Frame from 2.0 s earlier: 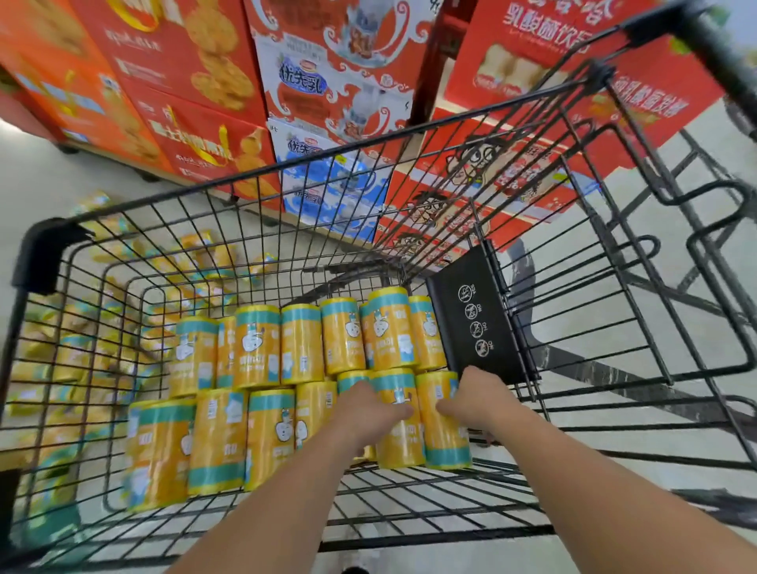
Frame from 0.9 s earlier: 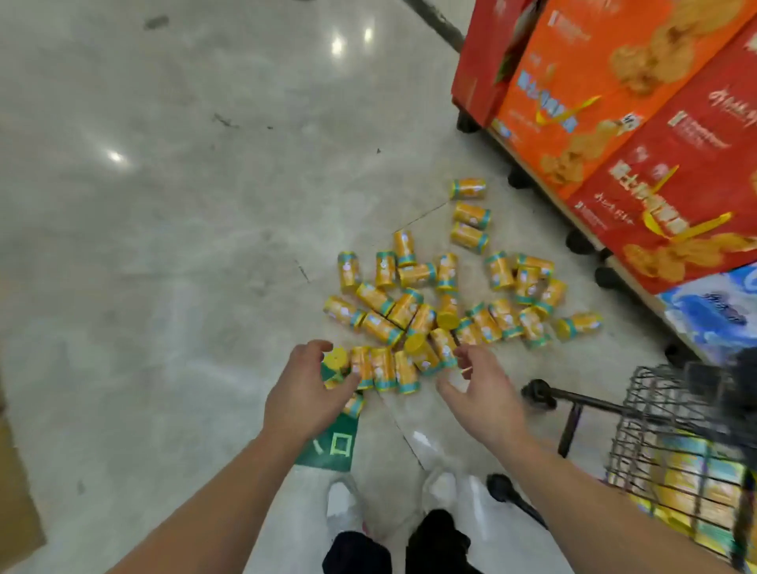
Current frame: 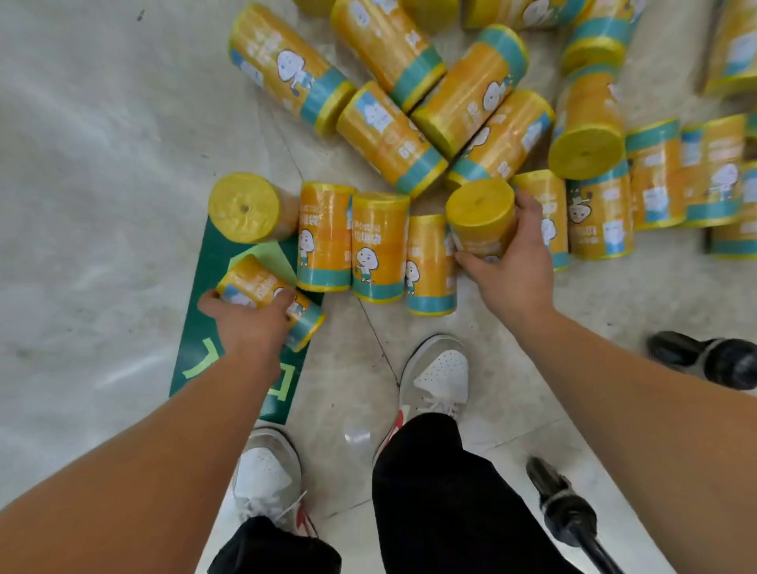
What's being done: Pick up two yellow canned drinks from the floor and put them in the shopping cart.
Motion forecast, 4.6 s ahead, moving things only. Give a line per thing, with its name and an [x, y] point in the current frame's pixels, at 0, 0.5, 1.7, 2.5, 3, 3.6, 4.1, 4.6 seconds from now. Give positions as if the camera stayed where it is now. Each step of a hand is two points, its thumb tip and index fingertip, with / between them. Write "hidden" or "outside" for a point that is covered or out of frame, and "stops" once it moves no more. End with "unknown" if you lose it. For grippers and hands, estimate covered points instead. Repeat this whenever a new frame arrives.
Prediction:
yellow can with teal band: [270, 302] outside hidden hidden hidden hidden hidden hidden

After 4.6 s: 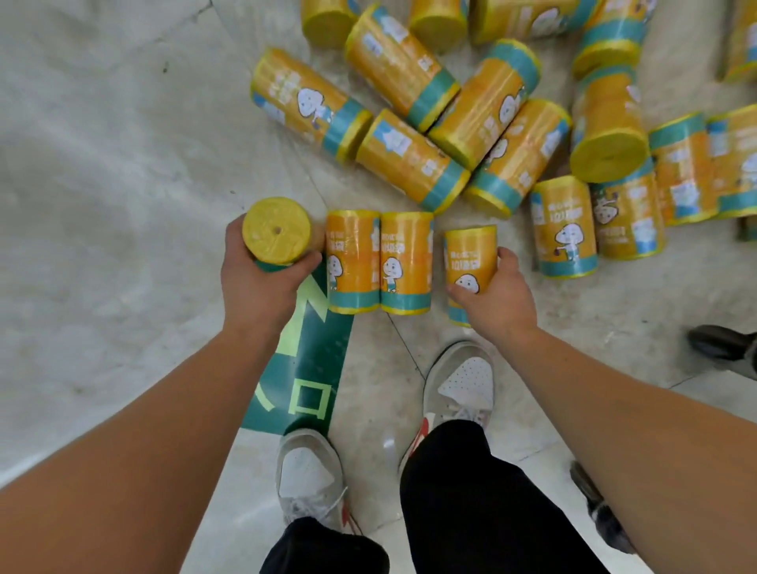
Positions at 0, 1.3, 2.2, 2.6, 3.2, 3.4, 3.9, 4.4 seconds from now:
yellow can with teal band: [354, 260] [354, 260] [354, 260] [354, 260] [354, 260] [354, 260] [353, 256] [351, 240]
yellow can with teal band: [406, 262] [406, 262] [406, 262] [406, 262] [406, 262] [406, 262] [406, 260] [452, 250]

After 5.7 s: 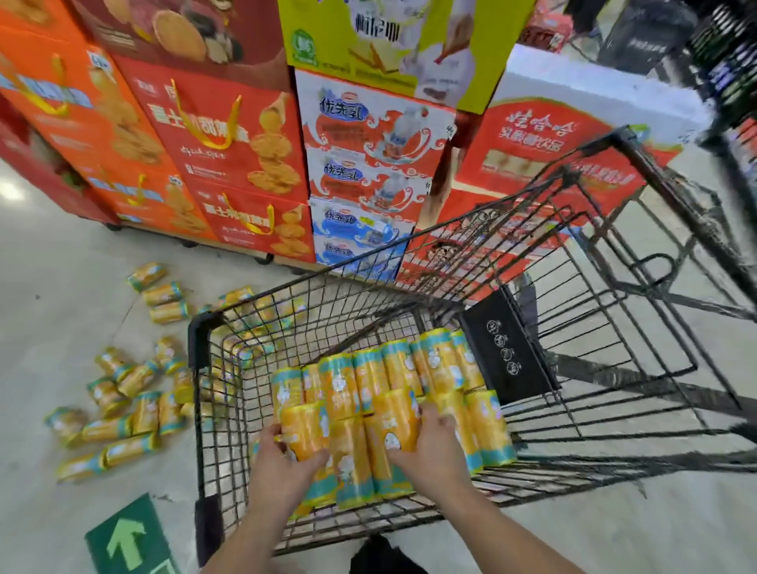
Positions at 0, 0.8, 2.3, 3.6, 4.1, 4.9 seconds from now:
yellow can with teal band: [309, 447] [307, 476] hidden hidden hidden hidden
yellow can with teal band: [400, 432] [411, 451] hidden hidden hidden hidden
yellow can with teal band: hidden hidden [177, 381] outside [239, 480] [360, 360]
yellow can with teal band: [202, 412] [202, 412] [201, 414] outside [387, 465] [424, 353]
left hand: [328, 451]/[285, 429] [301, 450]/[268, 428] [170, 385]/[160, 385] outside [263, 506]/[206, 428] [379, 370]/[332, 346]
right hand: [385, 448]/[413, 410] [370, 426]/[406, 394] [188, 425]/[203, 399] outside [338, 531]/[414, 469] [414, 360]/[442, 341]

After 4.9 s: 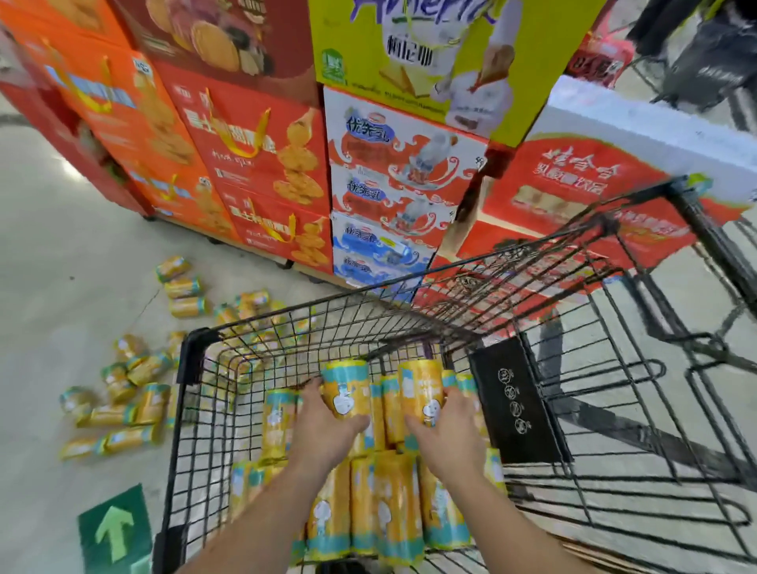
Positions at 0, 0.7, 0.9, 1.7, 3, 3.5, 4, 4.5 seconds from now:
yellow can with teal band: [349, 402] [392, 413] stops
yellow can with teal band: [84, 449] [84, 449] [84, 449] hidden [82, 445] [79, 444] outside outside
yellow can with teal band: [131, 438] hidden hidden hidden [126, 437] [116, 437] outside outside
left hand: [367, 417]/[323, 380] [401, 418]/[363, 395] [384, 403]/[351, 383] outside [82, 467]/[88, 431] [72, 459]/[75, 433] outside outside
right hand: [408, 411]/[442, 391] [415, 410]/[437, 391] [416, 390]/[436, 371] outside [125, 461]/[126, 430] [118, 449]/[123, 424] outside outside

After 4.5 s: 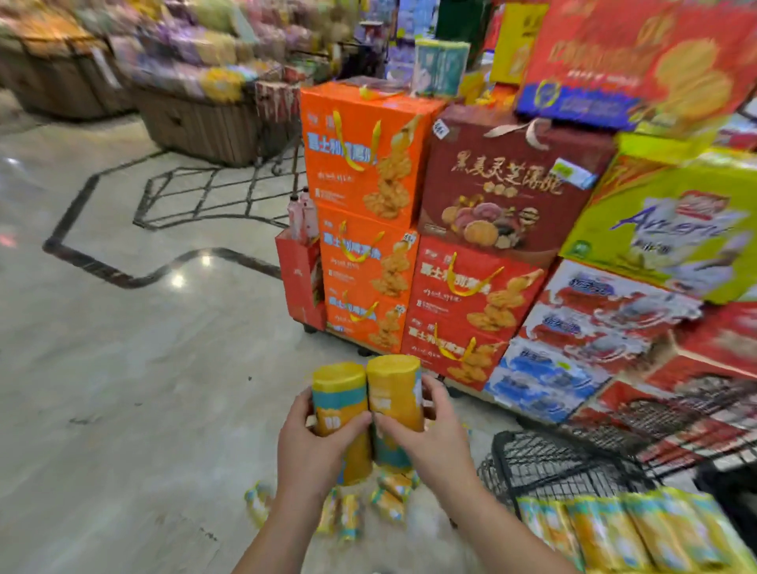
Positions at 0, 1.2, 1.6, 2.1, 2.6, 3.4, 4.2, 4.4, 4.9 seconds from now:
yellow can with teal band: [342, 420] [678, 513] [640, 533] [687, 529] hidden hidden hidden hidden hidden
yellow can with teal band: [395, 408] outside outside outside stops
yellow can with teal band: [328, 509] [328, 509] [328, 509] [328, 509] [328, 509] [328, 509] [331, 507] [331, 488] [345, 397]
yellow can with teal band: [351, 515] [351, 515] [351, 515] [351, 515] [351, 515] [351, 515] [350, 513] [353, 496] [375, 393]
left hand: [373, 421]/[338, 392] [707, 513]/[661, 494] [654, 519]/[605, 515] [663, 487]/[611, 470] [392, 484]/[349, 465] [328, 473]/[312, 466] [337, 507]/[327, 484] [340, 489]/[331, 466] [359, 405]/[342, 370]
right hand: [374, 420]/[405, 377] outside [742, 531]/outside [728, 481]/[746, 463] [441, 457]/[450, 429] [360, 490]/[364, 481] [343, 517]/[363, 498] [343, 498]/[367, 481] [361, 402]/[387, 371]

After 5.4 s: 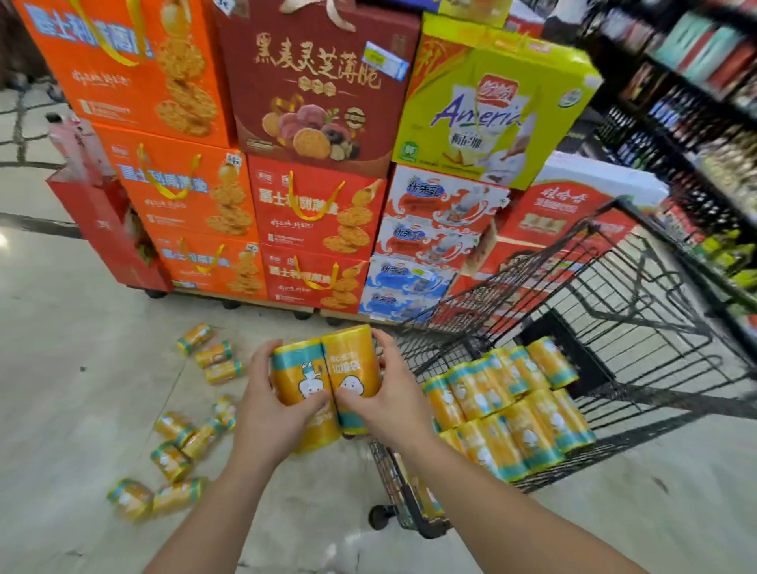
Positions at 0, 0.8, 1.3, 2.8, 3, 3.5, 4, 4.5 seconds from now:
yellow can with teal band: [305, 391] [518, 349] [526, 358] hidden hidden hidden hidden hidden
yellow can with teal band: [354, 376] [544, 342] [542, 349] hidden hidden hidden hidden hidden
yellow can with teal band: [179, 496] [179, 496] [179, 496] [179, 496] [179, 496] [182, 489] [132, 414] [74, 339]
yellow can with teal band: [203, 439] [203, 439] [203, 439] [203, 439] [203, 439] [203, 438] [158, 381] [158, 307]
left hand: [329, 396]/[289, 341] [534, 349]/[495, 327] [531, 350]/[497, 326] [153, 486]/[140, 469] [174, 492]/[171, 466] [176, 500]/[186, 480] [146, 426]/[122, 406] [103, 333]/[68, 317]
right hand: [335, 390]/[369, 328] [540, 351]/[549, 324] [536, 346]/[542, 329] [206, 443]/[205, 422] [204, 443]/[192, 424] [209, 445]/[193, 436] [151, 397]/[162, 368] [132, 305]/[174, 271]

